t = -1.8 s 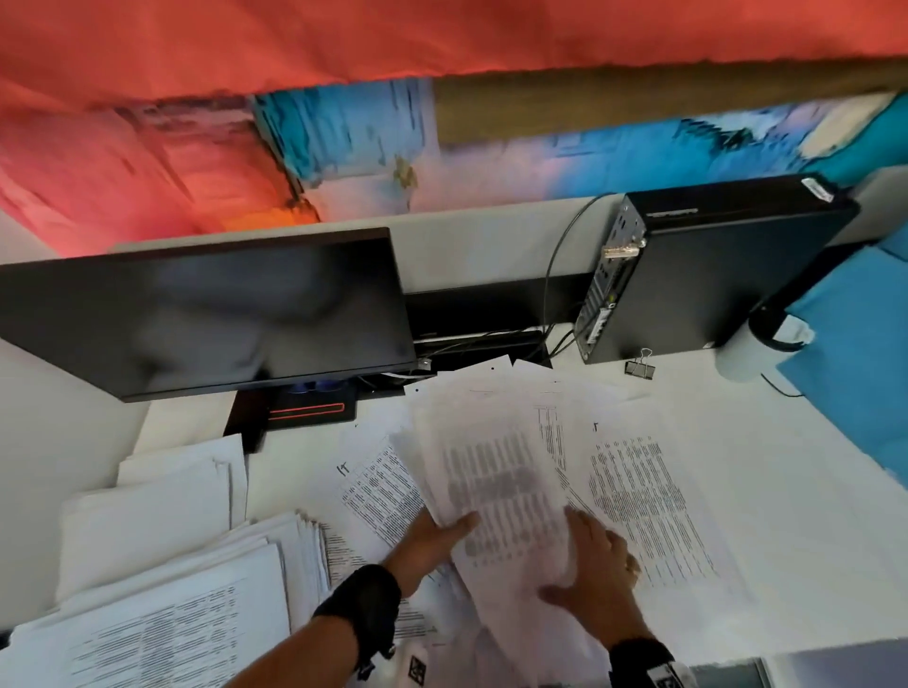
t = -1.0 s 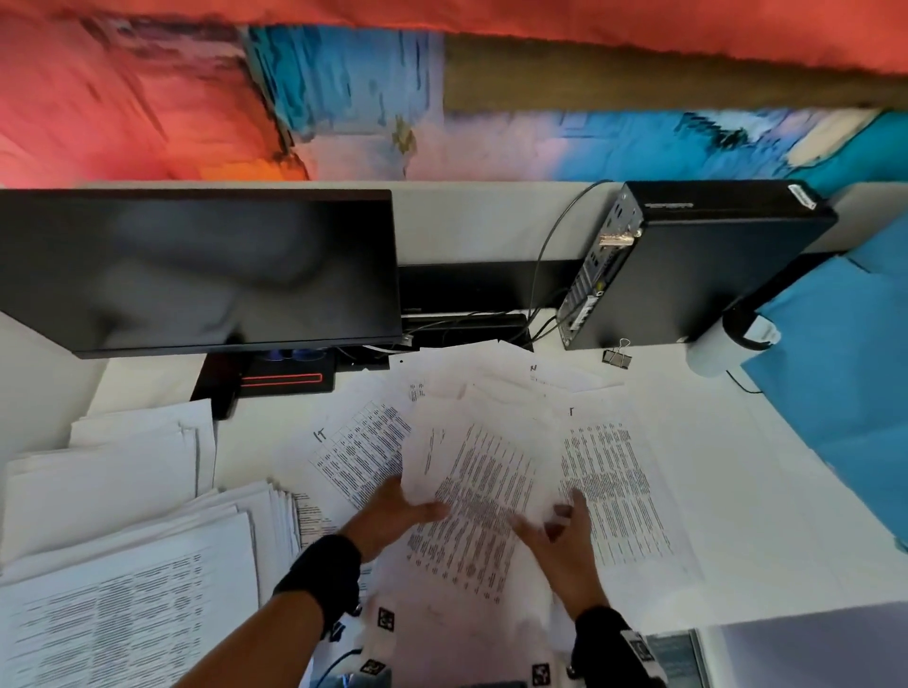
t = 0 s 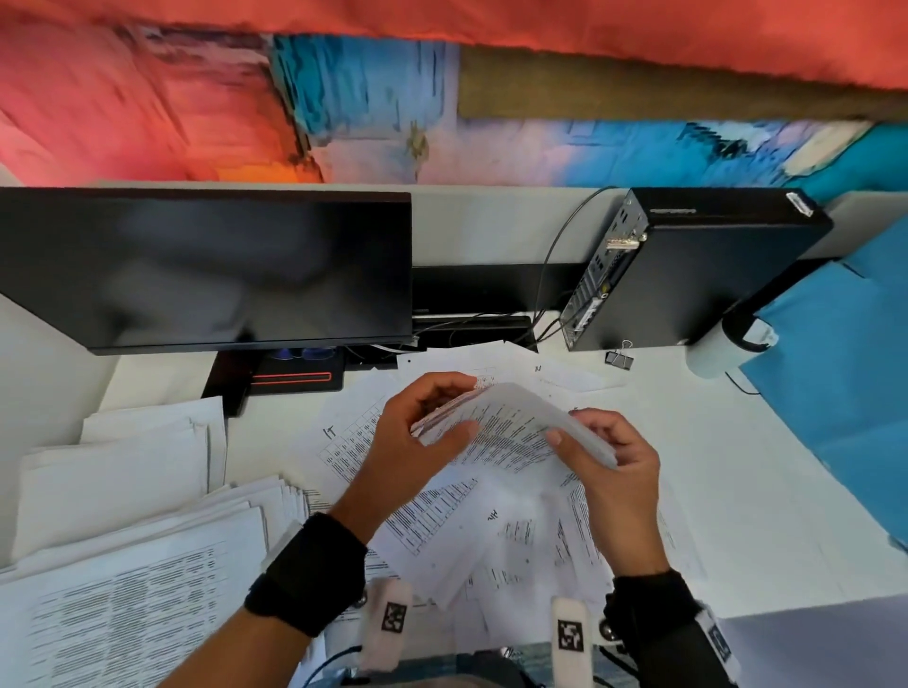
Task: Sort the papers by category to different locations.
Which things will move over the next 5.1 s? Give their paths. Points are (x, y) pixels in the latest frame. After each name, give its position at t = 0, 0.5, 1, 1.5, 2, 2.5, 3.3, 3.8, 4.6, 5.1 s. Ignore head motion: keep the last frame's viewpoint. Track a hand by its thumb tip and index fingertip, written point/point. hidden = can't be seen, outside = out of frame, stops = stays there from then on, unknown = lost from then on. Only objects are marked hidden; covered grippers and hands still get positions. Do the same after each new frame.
bundle of printed table sheets: (511, 428) (504, 432) (479, 438) (433, 471) (152, 567) (125, 638) (139, 623) stops
printed sheets headed IT: (404, 489) (404, 489) (404, 489) (404, 489) (349, 492) (355, 492) (486, 471) (492, 461) (677, 483) (615, 503)
printed sheet marked H-R: (378, 571) (378, 571) (378, 571) (378, 571) (378, 571) (378, 571) (404, 549) (396, 544) (452, 462) (448, 509)
left hand: (473, 422)/(471, 388) (454, 441)/(454, 417) (432, 454)/(431, 429) (381, 482)/(371, 473) (101, 603)/(128, 612) outside (415, 526)/(350, 487) (403, 539)/(351, 462) (417, 422)/(430, 409) (446, 492)/(459, 441)
right hand: (554, 439)/(570, 424) (526, 448)/(539, 419) (497, 449)/(515, 436) (492, 442)/(493, 428) (427, 510)/(426, 496) (421, 512)/(428, 506) (515, 501)/(530, 507) (520, 494)/(549, 459) (700, 519)/(718, 540) (645, 538)/(656, 534)

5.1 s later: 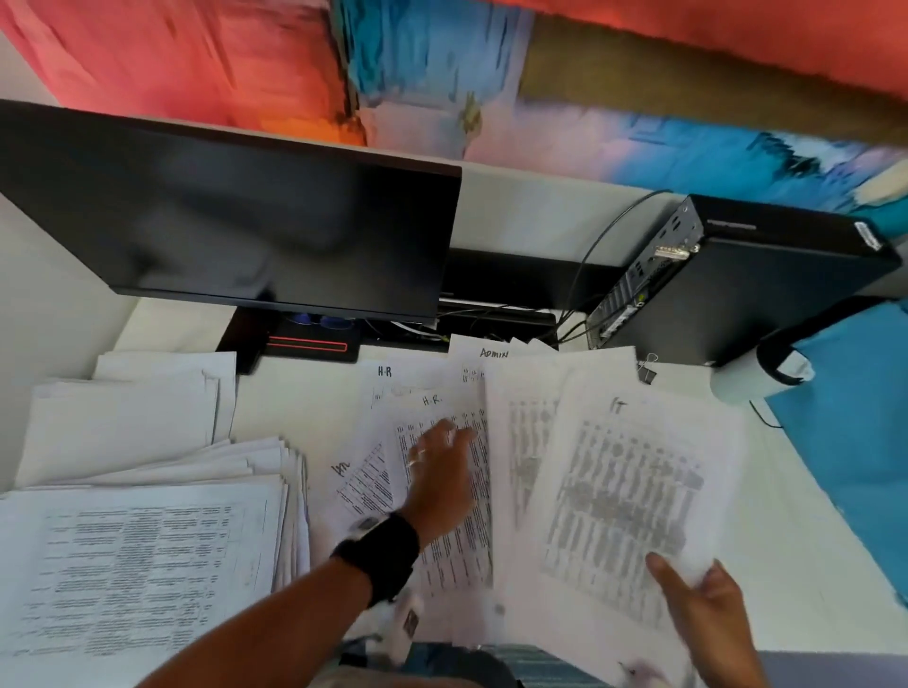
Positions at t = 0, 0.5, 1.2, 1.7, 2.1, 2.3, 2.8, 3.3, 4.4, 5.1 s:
printed sheets headed IT: (621, 518) (464, 503) (509, 507) (509, 507) (509, 507) hidden hidden hidden hidden hidden
printed sheets headed TASKLIST: (618, 496) (618, 496) (626, 502) (632, 495) (528, 482) (513, 479) (488, 497) (498, 503) (469, 514) (464, 471)
printed sheet marked H-R: (447, 496) (434, 485) (416, 469) (404, 469) (410, 461) (417, 449) hidden hidden hidden hidden
left hand: (449, 480)/(469, 432) (435, 500)/(400, 438) (456, 488)/(416, 436) (446, 492)/(403, 452) (413, 471)/(394, 465) (448, 480)/(412, 459) (460, 496)/(414, 443) (443, 506)/(443, 465) (415, 474)/(410, 466) (426, 467)/(427, 432)
right hand: (647, 557)/(659, 555) (488, 514)/(530, 474) (653, 523)/(669, 531) (632, 524)/(645, 513) (544, 517)/(598, 493) (537, 514)/(586, 478) (574, 517)/(613, 500) (524, 529)/(537, 518) (497, 515)/(527, 475) (514, 471)/(515, 446)

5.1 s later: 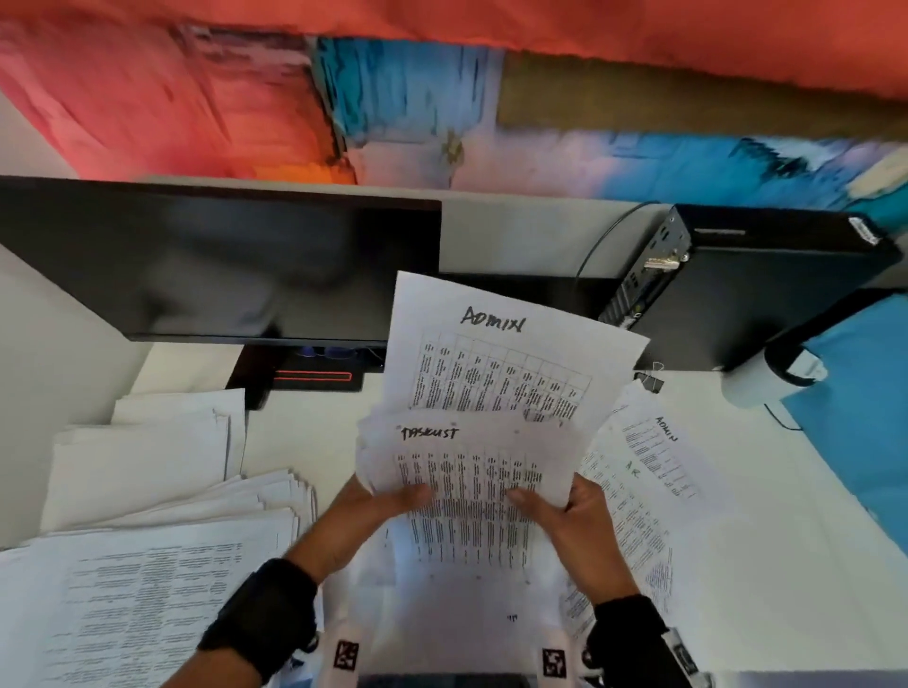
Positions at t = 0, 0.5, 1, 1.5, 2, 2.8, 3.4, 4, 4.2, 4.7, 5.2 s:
printed sheets headed TASKLIST: (468, 496) (433, 481) (450, 435) (444, 464) (455, 435) (460, 426) (464, 447) (442, 462) (438, 459) (440, 453) (467, 447)
left hand: (427, 495)/(428, 460) (370, 484)/(379, 457) (397, 451)/(385, 390) (387, 450)/(382, 396) (398, 441)/(389, 408) (401, 407)/(404, 386) (388, 449)/(383, 394) (350, 384)/(379, 352) (323, 383)/(390, 353) (358, 384)/(421, 356) (430, 477)/(459, 366)
right hand: (516, 494)/(516, 469) (488, 486)/(512, 415) (481, 468)/(508, 479) (482, 456)/(497, 425) (489, 431)/(515, 403) (520, 399)/(498, 384) (444, 472)/(462, 446) (446, 470)/(461, 443) (450, 468)/(467, 445) (455, 463)/(467, 434) (451, 461)/(462, 434)

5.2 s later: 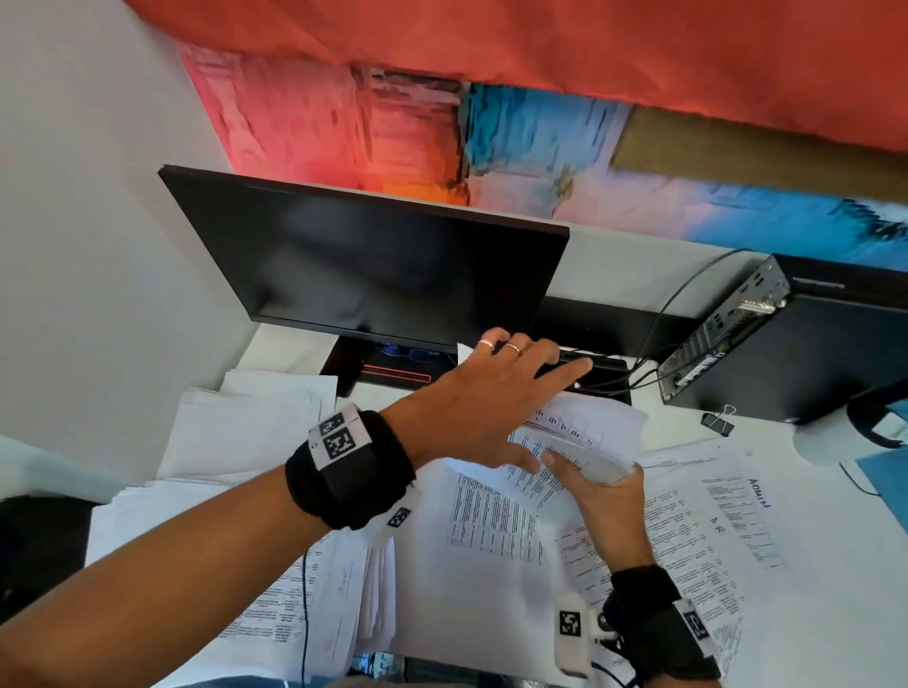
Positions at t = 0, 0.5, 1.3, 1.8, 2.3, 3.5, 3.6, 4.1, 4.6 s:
printed sheets headed TASKLIST: (553, 454) (526, 428) (510, 449) (263, 550) (235, 567) stops
printed sheets headed HR: (678, 553) (678, 553) (678, 553) (678, 553) (678, 553) (655, 599) (653, 594) (648, 599) (680, 578)
left hand: (534, 471)/(572, 373) (495, 365)/(496, 355) (426, 435)/(431, 425) (154, 497)/(143, 483) (393, 510)/(396, 480) (601, 531)/(561, 453) (609, 533)/(562, 447) (577, 571)/(572, 540) (483, 580)/(451, 534)
right hand: (550, 461)/(559, 438) (596, 482)/(615, 466) (566, 477)/(589, 516) (342, 524)/(342, 527) (488, 548)/(499, 555) (657, 626)/(638, 577) (659, 631)/(641, 580) (685, 597)/(724, 582) (693, 579)/(738, 561)

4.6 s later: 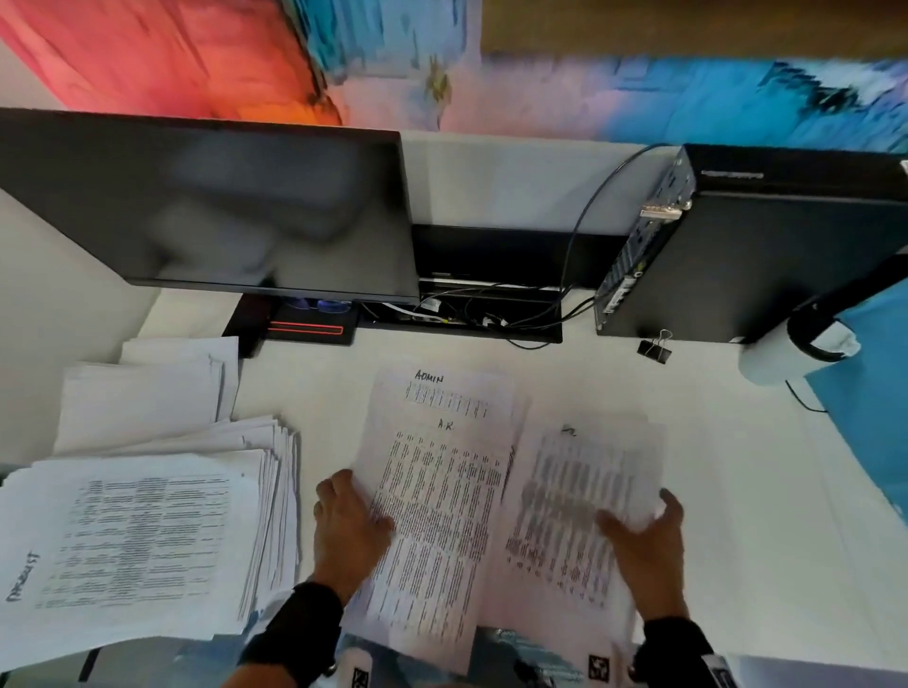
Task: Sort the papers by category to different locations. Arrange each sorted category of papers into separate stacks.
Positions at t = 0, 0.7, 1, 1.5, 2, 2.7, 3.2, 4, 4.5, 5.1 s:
printed sheets headed TASKLIST: (139, 542) (139, 542) (139, 542) (139, 542) (139, 542) (139, 542) (139, 542) (139, 542) (139, 542) (102, 547)
printed sheets headed HR: (570, 518) (472, 497) (441, 521) (434, 521) (460, 510) (498, 391) (499, 384) (200, 488) (25, 599) (60, 590)
thick pile of printed sheets: (255, 447) (255, 447) (255, 447) (255, 447) (255, 447) (255, 447) (255, 447) (255, 447) (255, 447) (82, 504)
left hand: (389, 531)/(356, 488) (383, 457)/(368, 473) (423, 513)/(389, 488) (389, 516)/(367, 519) (430, 486)/(412, 460) (470, 402)/(455, 379) (468, 390)/(459, 360) (222, 512)/(208, 467) (88, 633)/(50, 648) (125, 618)/(143, 602)
right hand: (601, 514)/(653, 492) (498, 498)/(531, 501) (483, 516)/(526, 476) (478, 497)/(483, 494) (500, 486)/(525, 449) (549, 385)/(555, 363) (535, 392)/(553, 353) (314, 449)/(317, 424) (149, 504)/(138, 485) (120, 542)/(157, 483)

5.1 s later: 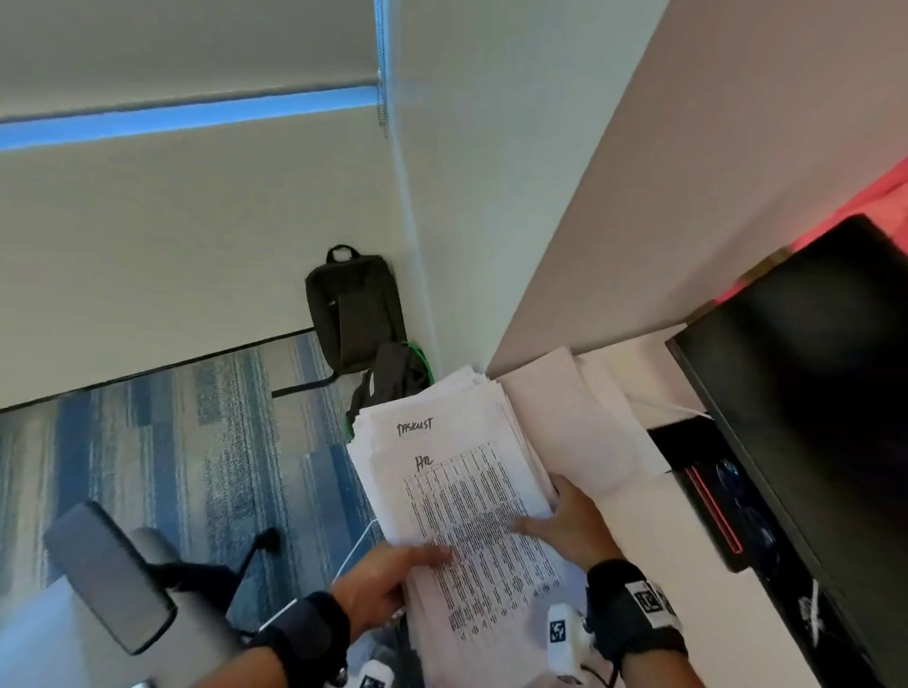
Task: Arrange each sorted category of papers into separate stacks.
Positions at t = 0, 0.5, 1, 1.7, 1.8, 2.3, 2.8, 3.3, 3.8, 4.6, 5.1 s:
printed sheets headed TASKLIST: (426, 428) (532, 494) outside outside outside (751, 683) (736, 645) (768, 680) outside hidden hidden
printed sheets headed HR: (480, 536) (541, 653) outside outside outside outside outside outside outside outside outside
stack of blank white sheets: (579, 418) (579, 418) (526, 465) (575, 588) (592, 626) (671, 666) stops
thick pile of printed sheets: (447, 390) (604, 482) outside outside outside outside outside outside outside stops
left hand: (452, 571)/(447, 549) (496, 676)/(511, 604) (557, 496)/(558, 440) (559, 558)/(529, 483) (571, 590)/(540, 515) outside outside outside outside outside outside
right hand: (501, 520)/(530, 485) (583, 678)/(607, 623) outside outside outside outside outside outside outside outside outside

